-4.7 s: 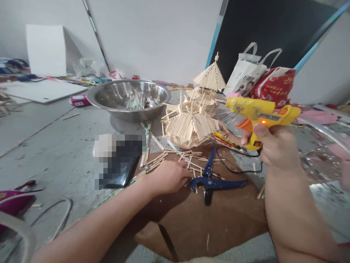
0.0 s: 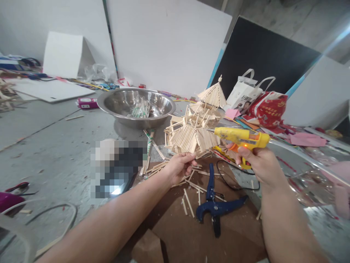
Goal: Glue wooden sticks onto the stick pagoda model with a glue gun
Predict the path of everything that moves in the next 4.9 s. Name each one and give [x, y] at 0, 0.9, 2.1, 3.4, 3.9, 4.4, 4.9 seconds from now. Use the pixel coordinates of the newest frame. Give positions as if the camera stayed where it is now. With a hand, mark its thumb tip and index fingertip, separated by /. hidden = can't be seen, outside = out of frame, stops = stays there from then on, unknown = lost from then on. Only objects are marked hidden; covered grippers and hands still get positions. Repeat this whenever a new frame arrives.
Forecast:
yellow hot glue gun: [242, 137] [236, 142] [240, 140] [244, 139] [244, 139] [239, 141] [247, 139]
left hand: [195, 155]/[193, 159] [196, 161]/[192, 165] [183, 176]/[181, 178] [194, 156]/[193, 162] [181, 165]/[181, 168] [181, 166]/[180, 167] [196, 160]/[194, 169]
right hand: [238, 148]/[234, 152] [235, 155]/[239, 164] [237, 151]/[236, 157] [241, 152]/[237, 155] [240, 152]/[238, 158] [237, 153]/[234, 158] [244, 151]/[245, 163]

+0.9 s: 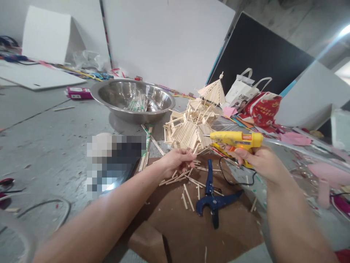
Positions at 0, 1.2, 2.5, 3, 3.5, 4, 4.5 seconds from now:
yellow hot glue gun: [236, 140] [240, 137] [245, 137] [245, 137] [240, 138] [247, 137] [241, 138]
left hand: [197, 157]/[192, 161] [182, 172]/[180, 174] [194, 152]/[193, 158] [180, 161]/[180, 164] [180, 162]/[179, 163] [197, 156]/[194, 165] [196, 151]/[195, 157]
right hand: [236, 152]/[239, 160] [239, 148]/[237, 154] [243, 148]/[238, 152] [242, 149]/[239, 154] [240, 150]/[235, 155] [246, 148]/[245, 159] [240, 149]/[240, 159]

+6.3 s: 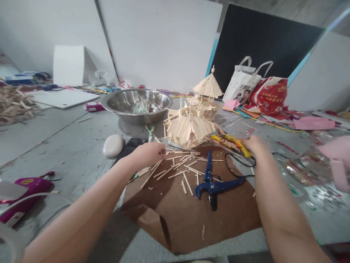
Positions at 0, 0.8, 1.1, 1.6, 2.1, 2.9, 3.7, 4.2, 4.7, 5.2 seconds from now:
thin wooden stick: hidden hidden hidden hidden [176, 159] [188, 145] [189, 142] stops
left hand: [164, 156]/[163, 157] [148, 152]/[145, 152] [145, 171]/[143, 169] [152, 177]/[152, 174] [167, 169]/[172, 164] [191, 147]/[192, 155] stops
right hand: [237, 135]/[244, 140] [184, 170]/[185, 170] [185, 169]/[186, 170] [182, 172]/[183, 173] [183, 166]/[183, 165] [187, 141]/[187, 146] stops

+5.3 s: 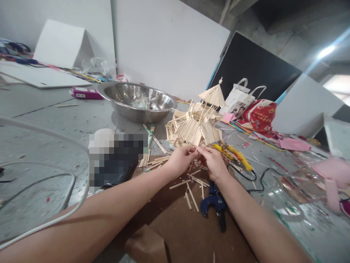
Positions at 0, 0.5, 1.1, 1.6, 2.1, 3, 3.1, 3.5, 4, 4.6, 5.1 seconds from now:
blue pipe cutter: [216, 202] [216, 202] [216, 202] [216, 202] [216, 202] [216, 202] [216, 202] [217, 188] [231, 170] [253, 166] [254, 175]
thin wooden stick: [197, 146] [197, 146] [197, 146] [197, 146] [196, 161] [190, 160] [189, 159] [190, 163] [189, 159] [193, 157] [199, 164]
left hand: [200, 153]/[198, 160] [200, 153]/[199, 160] [200, 153]/[199, 160] [200, 153]/[198, 161] [199, 148]/[202, 157] [194, 158]/[191, 170] [194, 157]/[190, 169] [196, 160]/[191, 171] [194, 162]/[189, 173] [194, 164]/[190, 174] [201, 171]/[197, 181]
right hand: [197, 147]/[193, 149] [197, 147]/[194, 150] [197, 147]/[194, 149] [197, 148]/[193, 150] [202, 147]/[197, 152] [232, 202]/[217, 170] [235, 207]/[217, 170] [232, 195]/[213, 170] [232, 176]/[226, 165] [234, 176]/[233, 171] [235, 181]/[215, 172]

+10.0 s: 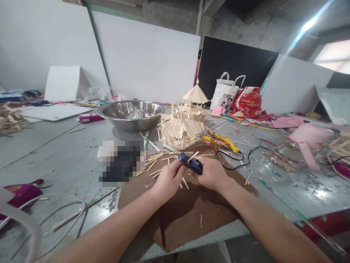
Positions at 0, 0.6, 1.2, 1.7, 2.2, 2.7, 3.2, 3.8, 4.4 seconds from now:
thin wooden stick: [192, 158] [193, 158] [191, 157] [192, 158] [189, 155] [186, 156] [184, 163] stops
left hand: [187, 166]/[188, 171] [189, 166]/[187, 174] [189, 165]/[187, 173] [189, 166]/[186, 174] [187, 163]/[184, 172] [181, 161]/[178, 169] [183, 169]/[179, 173] [181, 169]/[178, 174] [183, 167]/[183, 168]
right hand: [193, 171]/[193, 164] [193, 172]/[193, 165] [192, 171]/[193, 161] [193, 171]/[194, 164] [194, 168]/[192, 156] [193, 164]/[195, 151] [188, 166]/[188, 166] [189, 165]/[190, 169] [192, 165]/[186, 158]

